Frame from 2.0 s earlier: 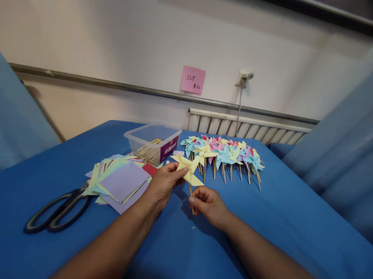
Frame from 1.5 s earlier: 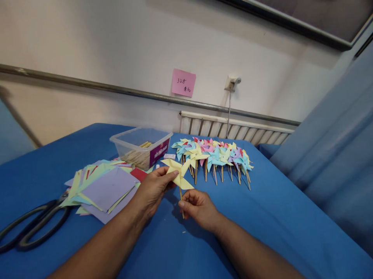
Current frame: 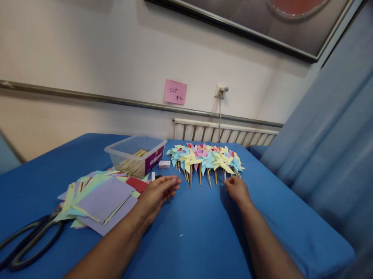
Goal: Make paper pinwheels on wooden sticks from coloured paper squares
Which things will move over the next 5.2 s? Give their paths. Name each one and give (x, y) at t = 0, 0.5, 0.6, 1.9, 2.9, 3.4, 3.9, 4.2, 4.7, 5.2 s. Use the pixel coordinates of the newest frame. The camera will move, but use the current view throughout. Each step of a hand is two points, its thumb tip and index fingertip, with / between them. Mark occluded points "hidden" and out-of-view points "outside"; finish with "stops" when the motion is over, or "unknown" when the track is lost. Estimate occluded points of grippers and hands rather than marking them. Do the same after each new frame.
purple paper square: (105, 198) (105, 198) (105, 198) (105, 198) (105, 198) (105, 198) (117, 197) (116, 197) (106, 185) (91, 176)
left hand: (177, 178)/(178, 178) (184, 185)/(184, 185) (185, 188)/(185, 187) (194, 203)/(192, 201) (193, 207)/(193, 205) (176, 193)/(177, 197) (127, 202)/(125, 190) (124, 204)/(121, 196) (101, 190)/(101, 187) (90, 180)/(84, 178)
right hand: (225, 180)/(226, 185) (227, 182)/(228, 184) (227, 182)/(229, 183) (227, 182)/(228, 186) (225, 179)/(228, 180) (178, 186)/(180, 186) (169, 211)/(166, 211) (168, 216)/(166, 215) stops

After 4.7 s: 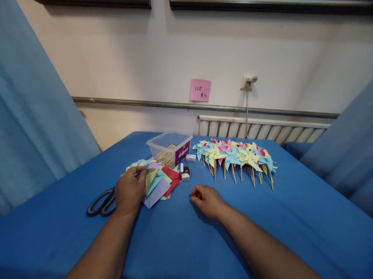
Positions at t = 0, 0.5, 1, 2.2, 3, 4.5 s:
purple paper square: (149, 167) (139, 159) (210, 169) (203, 169) (204, 169) (193, 172)
left hand: (145, 170)/(145, 168) (139, 162)/(135, 161) (203, 178)/(209, 176) (205, 182)/(202, 180) (207, 184)/(202, 188) (194, 170)/(194, 168)
right hand: (193, 198)/(191, 197) (193, 198)/(191, 198) (213, 167)/(208, 166) (208, 173)/(205, 172) (208, 173)/(205, 171) (201, 180)/(199, 179)

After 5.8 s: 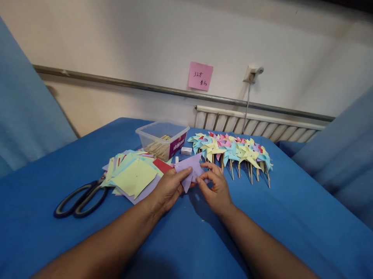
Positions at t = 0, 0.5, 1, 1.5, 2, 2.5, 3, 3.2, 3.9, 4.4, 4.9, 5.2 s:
purple paper square: (190, 170) (191, 171) (192, 170) (192, 171) (199, 183) (199, 178) (198, 177) (198, 177) (192, 170) stops
left hand: (194, 168)/(196, 163) (199, 176)/(199, 169) (200, 177)/(200, 168) (200, 176)/(199, 168) (199, 184)/(200, 176) (199, 177)/(197, 173) (199, 179)/(195, 181) (198, 178)/(193, 181) (191, 172)/(189, 170) (191, 171)/(191, 165) (194, 174)/(189, 177) (196, 175)/(189, 179)
right hand: (199, 180)/(198, 183) (201, 178)/(200, 182) (200, 178)/(200, 181) (200, 178)/(201, 178) (202, 178)/(202, 172) (201, 176)/(205, 172) (200, 177)/(204, 172) (201, 176)/(204, 171) (194, 188)/(190, 185) (201, 191)/(189, 186) (197, 181)/(198, 184) (199, 179)/(203, 183)

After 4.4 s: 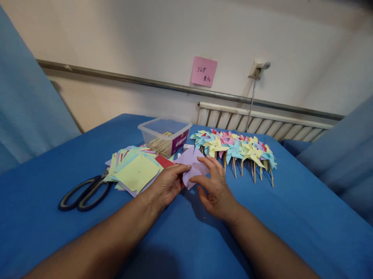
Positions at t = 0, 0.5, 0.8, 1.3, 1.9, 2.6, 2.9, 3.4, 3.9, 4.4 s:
purple paper square: (194, 167) (193, 167) (194, 167) (194, 168) (194, 169) (197, 172) (200, 181) (203, 174) (203, 174) (195, 167)
left hand: (193, 167)/(193, 162) (196, 171)/(191, 174) (198, 172)/(191, 175) (200, 173)/(192, 177) (200, 174)/(192, 177) (200, 176)/(193, 179) (199, 184)/(193, 185) (202, 175)/(202, 173) (203, 175)/(204, 171) (192, 167)/(192, 161)
right hand: (202, 188)/(191, 182) (199, 178)/(200, 180) (201, 176)/(205, 180) (200, 177)/(204, 182) (200, 175)/(204, 181) (203, 173)/(206, 170) (202, 180)/(201, 172) (204, 172)/(206, 166) (203, 172)/(205, 166) unknown

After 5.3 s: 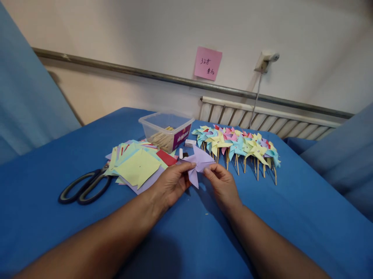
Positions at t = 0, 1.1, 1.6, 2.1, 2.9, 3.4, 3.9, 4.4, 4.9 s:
purple paper square: (198, 164) (200, 166) (200, 165) (199, 165) (204, 172) (204, 170) (195, 162) (199, 165) (202, 168)
left hand: (197, 164)/(197, 160) (202, 170)/(200, 169) (201, 168)/(199, 168) (201, 168)/(201, 166) (204, 175)/(201, 174) (205, 171)/(204, 169) (193, 161)/(194, 156) (198, 166)/(198, 164) (204, 169)/(202, 166)
right hand: (205, 170)/(205, 173) (202, 171)/(206, 176) (203, 171)/(206, 175) (207, 169)/(210, 165) (204, 170)/(210, 164) (207, 168)/(213, 164) (208, 172)/(212, 154) (204, 172)/(205, 175) (205, 170)/(209, 176)

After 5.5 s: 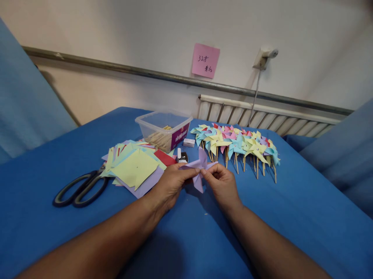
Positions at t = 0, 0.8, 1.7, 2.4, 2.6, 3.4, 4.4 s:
left hand: (203, 169)/(201, 166) (199, 168)/(199, 166) (198, 166)/(198, 164) (201, 169)/(201, 168) (201, 169)/(200, 167) (203, 173)/(200, 169) (197, 169)/(188, 172)
right hand: (202, 171)/(207, 176) (206, 170)/(213, 155) (206, 171)/(211, 162) (205, 170)/(206, 173) (205, 170)/(207, 173) (204, 171)/(212, 156) (205, 168)/(211, 154)

